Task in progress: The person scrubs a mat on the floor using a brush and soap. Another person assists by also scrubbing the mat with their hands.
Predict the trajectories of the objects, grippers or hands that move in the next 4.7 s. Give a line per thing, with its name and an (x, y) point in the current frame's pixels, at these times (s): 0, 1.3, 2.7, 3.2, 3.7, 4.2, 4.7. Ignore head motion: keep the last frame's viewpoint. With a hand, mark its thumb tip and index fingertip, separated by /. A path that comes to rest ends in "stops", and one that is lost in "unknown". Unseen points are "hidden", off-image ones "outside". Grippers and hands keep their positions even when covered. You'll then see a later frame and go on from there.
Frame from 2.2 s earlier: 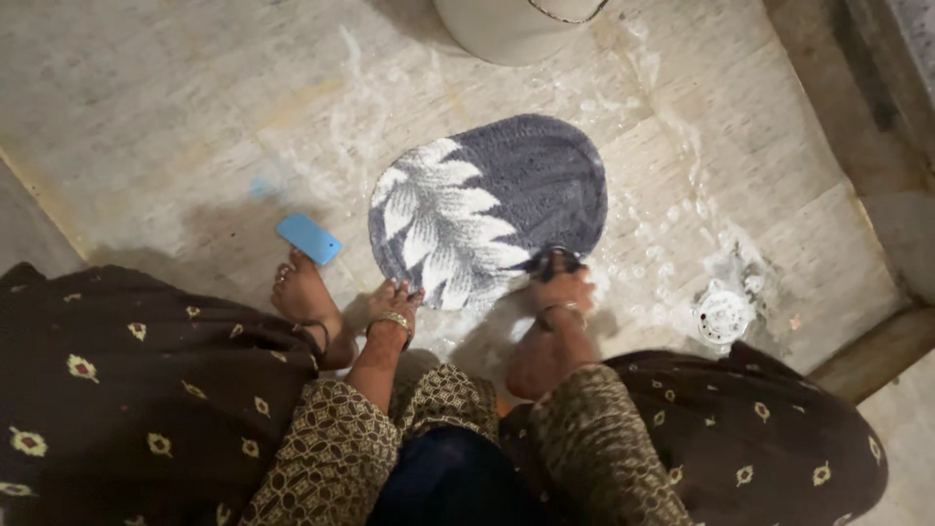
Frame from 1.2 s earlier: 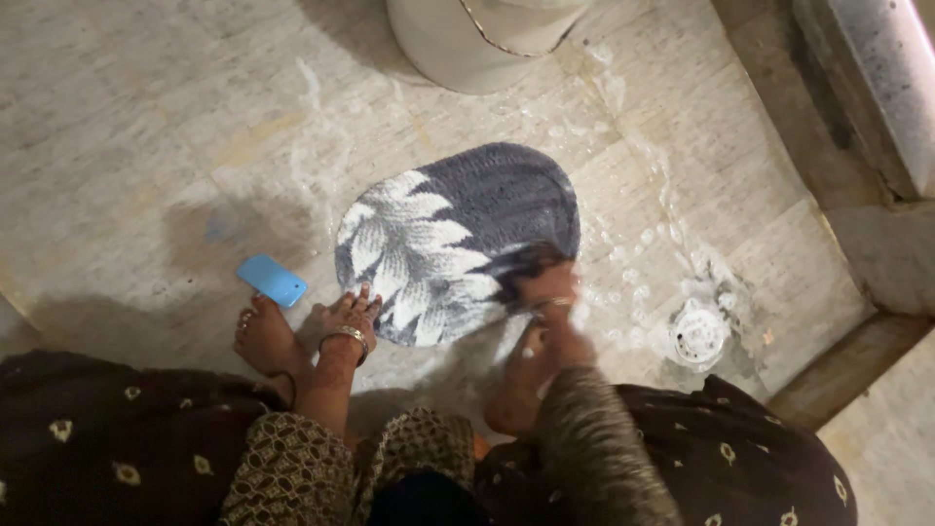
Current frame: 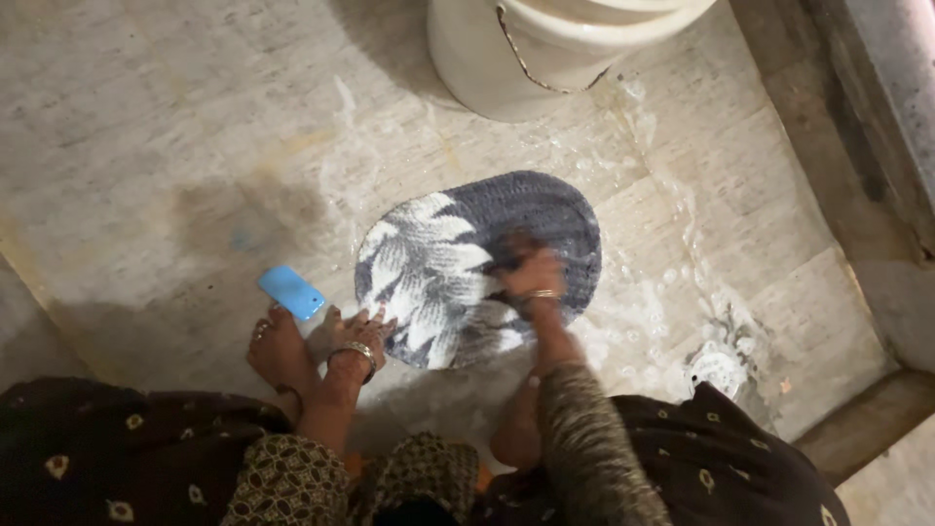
oval grey mat with white leaf pattern: (478, 269) (480, 273) (475, 274) (474, 232) (467, 218) (490, 238) (495, 226)
black scrub brush with blue bristles: (522, 254) (467, 229) (496, 231) (543, 250) (505, 297) (498, 320) (518, 307)
left hand: (377, 346)/(395, 320) (380, 348)/(396, 324) (400, 366)/(392, 323) (415, 248)/(387, 204) (416, 293)/(413, 254) (397, 314)/(404, 289) (392, 281)/(406, 263)
right hand: (497, 279)/(528, 258) (455, 259)/(483, 234) (476, 261)/(498, 226) (515, 263)/(557, 234) (475, 313)/(511, 277) (469, 328)/(504, 297) (495, 316)/(538, 303)

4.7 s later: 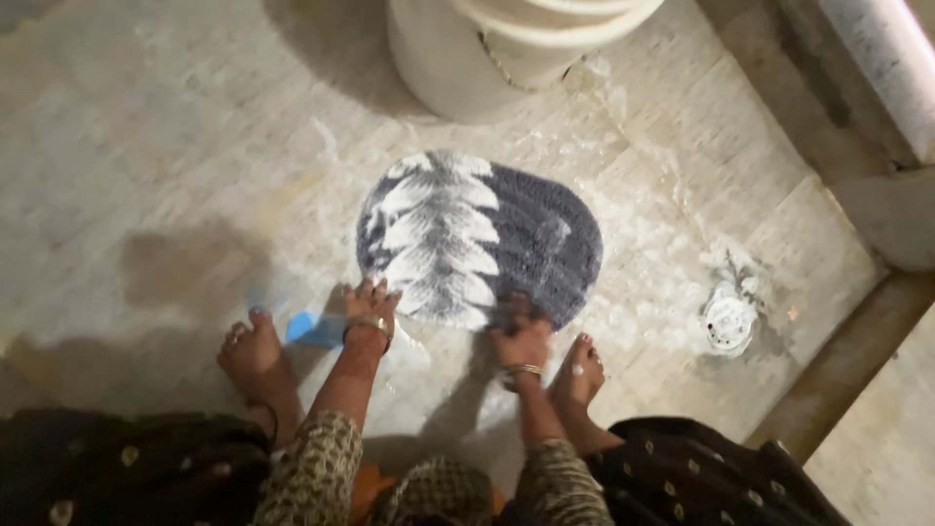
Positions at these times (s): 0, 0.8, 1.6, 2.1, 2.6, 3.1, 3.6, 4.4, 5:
black scrub brush with blue bristles: (514, 317) (527, 300) (428, 275) (425, 266) (500, 239) (444, 313) (447, 270) (585, 235) (571, 246)
left hand: (386, 313)/(397, 292) (372, 322)/(389, 303) (376, 325)/(394, 302) (378, 332)/(390, 304) (374, 336)/(393, 300) (383, 329)/(396, 304) stops
right hand: (494, 330)/(533, 310) (496, 314)/(533, 298) (428, 305)/(443, 276) (421, 289)/(468, 255) (468, 263)/(527, 238) (472, 342)/(430, 319) (453, 295)/(454, 272) (548, 220)/(587, 201) (536, 250)/(570, 231)

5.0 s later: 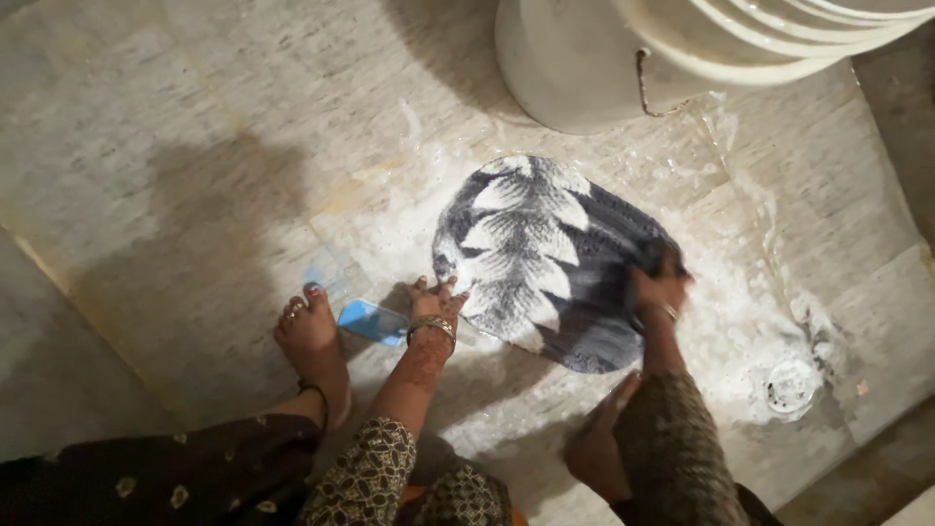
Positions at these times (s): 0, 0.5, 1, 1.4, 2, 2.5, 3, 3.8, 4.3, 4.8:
oval grey mat with white leaf pattern: (555, 264) (550, 259) (578, 276) (747, 320) (566, 251) (563, 245) (560, 250) (565, 242) (566, 245) (554, 240)
black scrub brush with blue bristles: (657, 275) (561, 336) (617, 399) (653, 439) (627, 354) (621, 332) (544, 305) (699, 257) (596, 187) (476, 330)
left hand: (447, 316)/(464, 290) (447, 300)/(455, 289) (509, 278)/(516, 272) (841, 262)/(828, 252) (450, 277)/(447, 228) (444, 255)/(444, 229) (441, 258)/(444, 233) (441, 253)/(442, 236) (452, 251)/(443, 233) (444, 250)/(439, 249)
right hand: (619, 270)/(658, 258) (531, 358)/(568, 318) (619, 385)/(656, 407) (662, 429)/(679, 460) (600, 349)/(659, 351) (588, 326)/(628, 323) (525, 328)/(553, 304) (662, 236)/(725, 248) (573, 211)/(608, 193) (451, 354)/(490, 314)

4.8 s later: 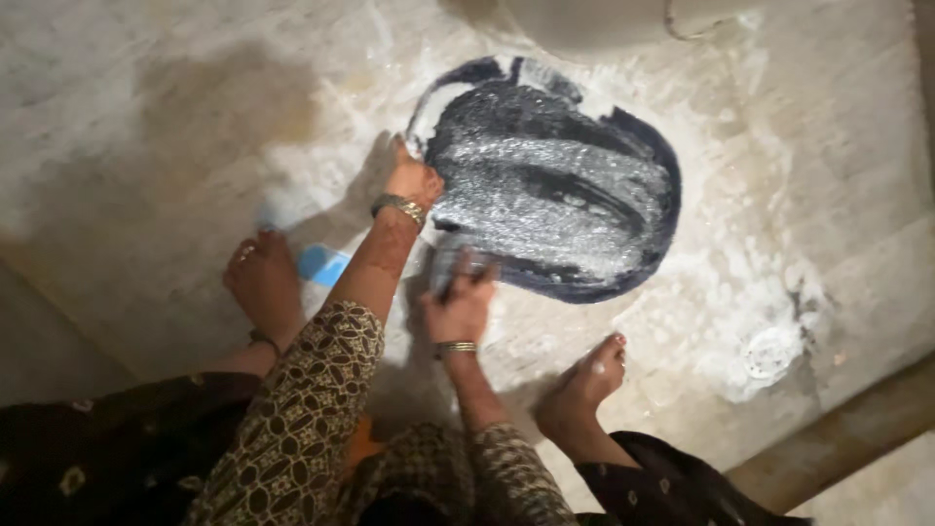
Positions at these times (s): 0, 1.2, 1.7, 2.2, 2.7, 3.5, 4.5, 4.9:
oval grey mat with white leaf pattern: (545, 181) (625, 202) (529, 199) (514, 191) stops
black scrub brush with blue bristles: (456, 272) (669, 348) (497, 270) (561, 271) (601, 234) (464, 191) (568, 129) (609, 150)
left hand: (426, 186)/(420, 185) (628, 136)/(633, 110) (452, 273)/(425, 199) (445, 281)/(420, 202) (444, 287)/(422, 205) stops
right hand: (429, 296)/(472, 255) (683, 347)/(695, 358) (478, 291)/(529, 259) (536, 284)/(572, 274) (562, 246)/(627, 228) (471, 229)/(489, 193) (521, 162)/(573, 141) (566, 158)/(610, 126)

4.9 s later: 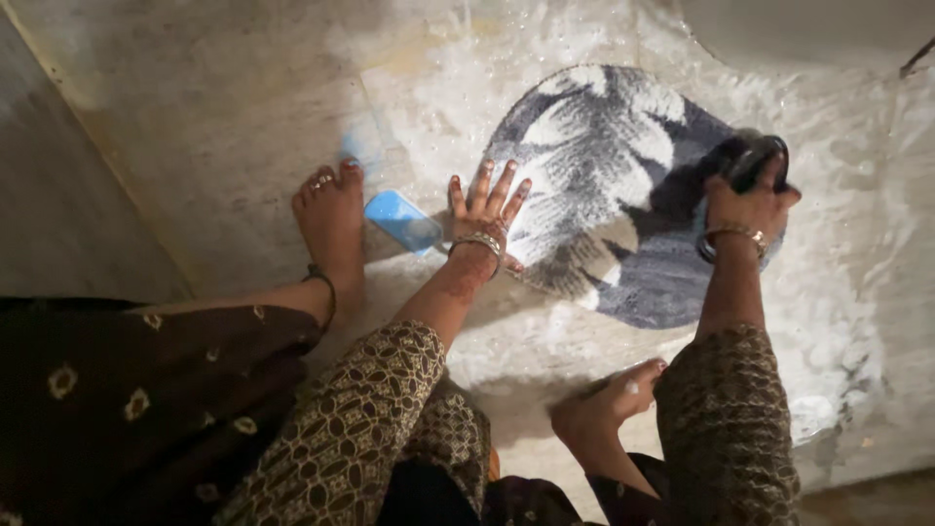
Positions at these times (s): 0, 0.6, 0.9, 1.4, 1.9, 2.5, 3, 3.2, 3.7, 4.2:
black scrub brush with blue bristles: (749, 178) (779, 231) (533, 115) (677, 200) (738, 275) (653, 318) (683, 351) (561, 277) (610, 287) (708, 266)
right hand: (696, 173)/(759, 151) (754, 190)/(801, 186) (527, 158)/(576, 106) (629, 216)/(694, 209) (668, 269)/(731, 267) (608, 314)/(661, 327) (646, 331)/(688, 350) (546, 298)/(601, 274) (601, 299)/(642, 275) (654, 264)/(722, 270)

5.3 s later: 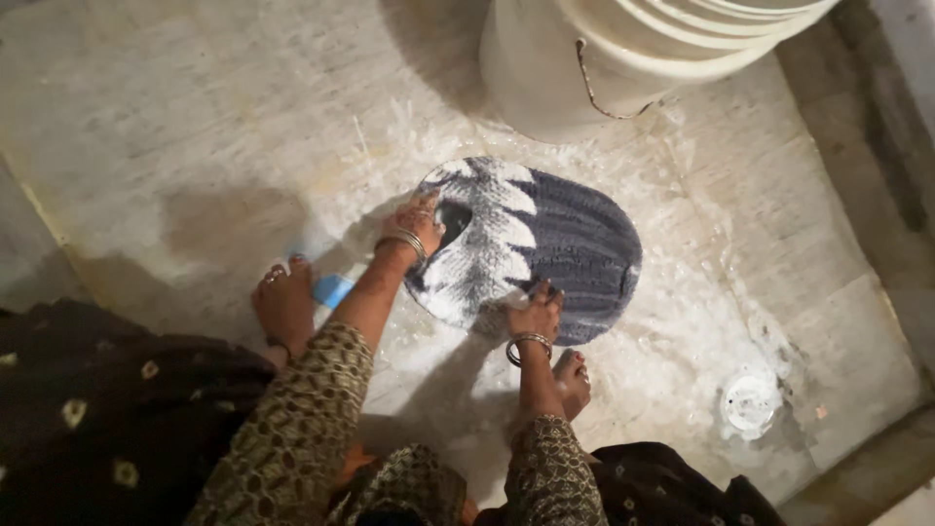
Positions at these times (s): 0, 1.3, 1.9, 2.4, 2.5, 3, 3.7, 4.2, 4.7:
black scrub brush with blue bristles: (443, 224) (423, 281) (392, 290) (408, 301) (419, 291) (431, 280) (473, 172) (483, 169) (483, 173)
left hand: (452, 241)/(436, 200) (412, 238)/(435, 236) (392, 303)/(426, 274) (403, 321)/(440, 290) (410, 316)/(447, 283) (432, 287)/(461, 243) (460, 209)/(483, 164) (471, 196)/(496, 158) (469, 220)/(493, 177)
right hand: (500, 304)/(549, 280) (481, 289)/(550, 279) stops

